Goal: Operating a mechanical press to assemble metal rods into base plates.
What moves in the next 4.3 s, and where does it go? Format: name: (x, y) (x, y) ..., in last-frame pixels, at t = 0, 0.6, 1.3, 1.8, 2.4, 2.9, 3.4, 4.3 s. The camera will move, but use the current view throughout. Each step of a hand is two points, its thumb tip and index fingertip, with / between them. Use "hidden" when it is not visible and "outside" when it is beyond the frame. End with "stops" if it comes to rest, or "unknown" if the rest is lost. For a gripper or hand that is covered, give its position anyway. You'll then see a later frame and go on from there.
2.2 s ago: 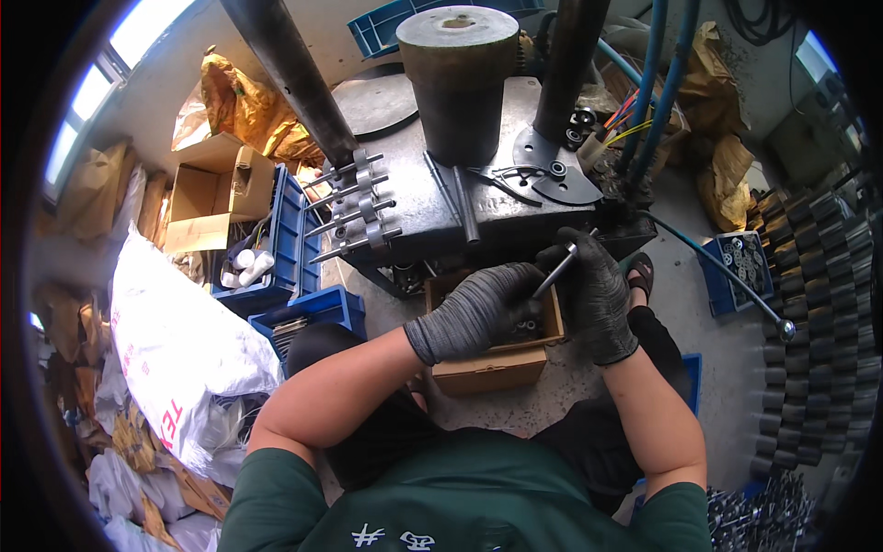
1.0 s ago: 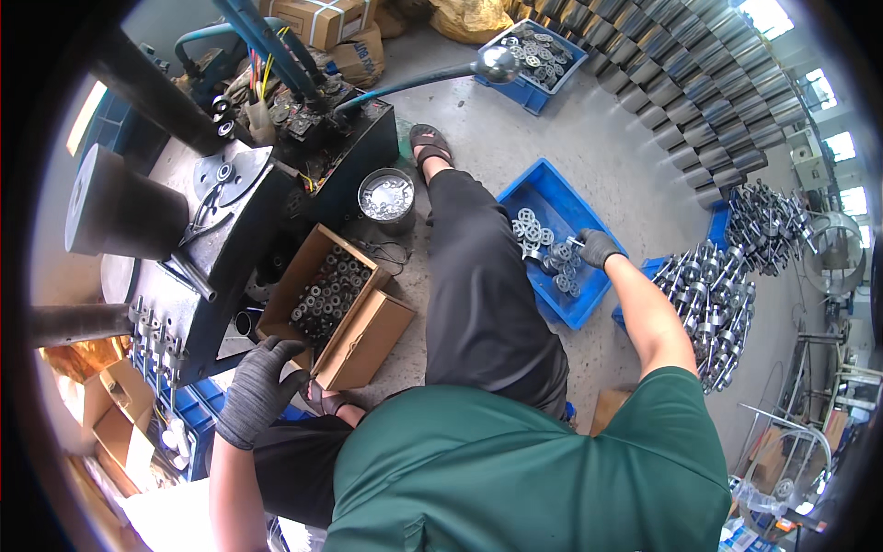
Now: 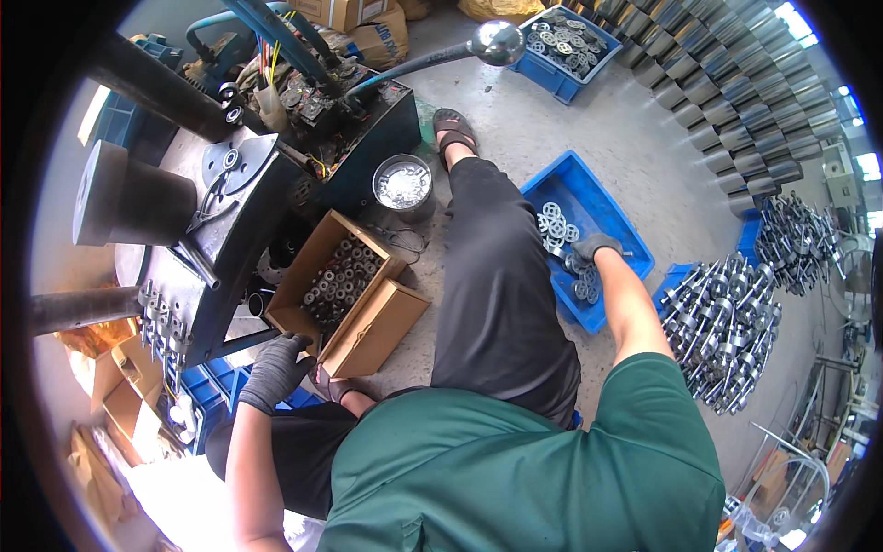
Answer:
steel rod: (607, 253) (616, 291) hidden hidden hidden hidden (317, 315) (311, 323)
round slotted metal plate: hidden hidden hidden (629, 199) (267, 346) (274, 361) (267, 316) (239, 300)
round slotted metal plate: hidden hidden hidden (651, 200) hidden hidden (291, 325) (252, 281)
round slotted metal plate: hidden hidden (594, 267) (671, 207) (316, 296) (304, 323) (281, 204) (280, 301)
round slotted metal plate: hidden hidden hidden (668, 224) (337, 307) (321, 341) (289, 231) (296, 302)
left hand: (310, 362)/(307, 342) (314, 364)/(310, 343) (316, 362)/(312, 342) (318, 354)/(319, 333) (321, 348)/(303, 281) (330, 365)/(313, 320) (272, 293)/(286, 292) (245, 293)/(243, 282)
right hand: (576, 246)/(590, 250) (583, 260)/(604, 261) (606, 259)/(598, 266) (687, 226)/(663, 213) (319, 296)/(320, 284) (298, 323)/(298, 310) (302, 156)/(275, 240) (286, 301)/(299, 298)

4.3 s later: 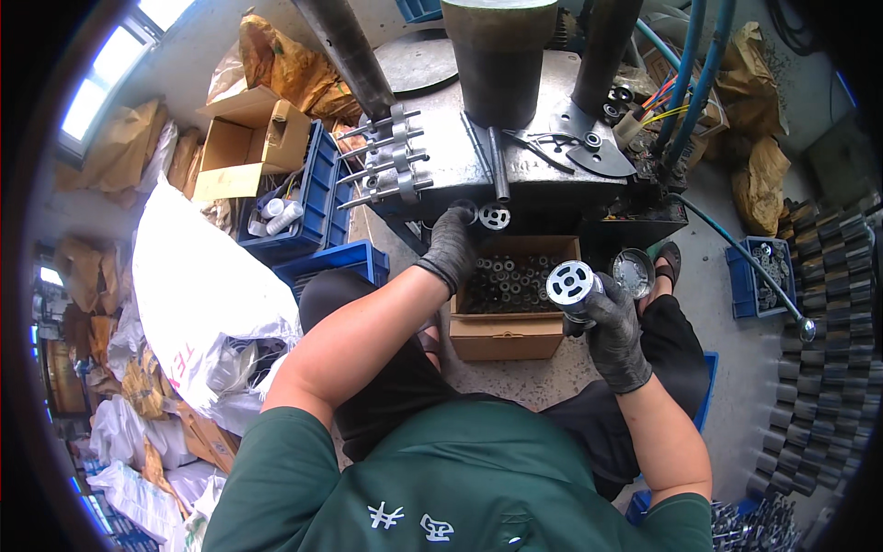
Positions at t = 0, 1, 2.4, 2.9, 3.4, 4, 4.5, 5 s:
steel rod: (577, 322) hidden hidden hidden hidden (594, 322) (602, 311) (582, 318)
round slotted metal plate: (570, 283) (542, 312) (549, 321) (524, 336) (531, 333) (554, 209) stops
round slotted metal plate: (582, 298) (560, 316) (562, 323) hidden hidden (608, 274) (611, 259) (584, 264)
left hand: (468, 213)/(471, 203) (547, 341)/(548, 294) (551, 343)/(559, 312) (544, 360)/(550, 331) (544, 364)/(542, 338) (564, 201)/(569, 216) (578, 243)/(579, 249) (569, 276)/(577, 247)
right hand: (593, 297)/(572, 293) (537, 331)/(558, 299) (548, 340)/(558, 294) (536, 343)/(545, 283) (542, 342)/(547, 288) (600, 268)/(600, 264) (626, 257)/(606, 253) (598, 264)/(577, 265)

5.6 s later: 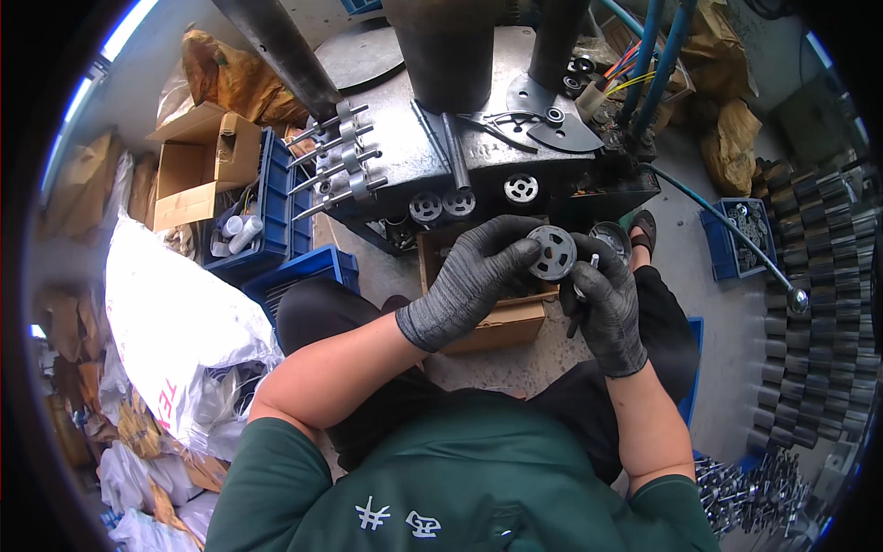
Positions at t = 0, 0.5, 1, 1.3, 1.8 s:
steel rod: (582, 297) (584, 313) (568, 340) (567, 324) (559, 331)
round slotted metal plate: (550, 253) (564, 270) (560, 278) (560, 284) (560, 297)
left hand: (538, 243)/(545, 231) (557, 310)/(558, 229) (553, 318)/(559, 243) (551, 326)/(557, 246) (543, 328)/(560, 263)
right hand: (578, 267)/(565, 244) (597, 280)/(571, 251) (596, 291)/(548, 265) (576, 307)/(540, 257) (558, 318)/(541, 254)

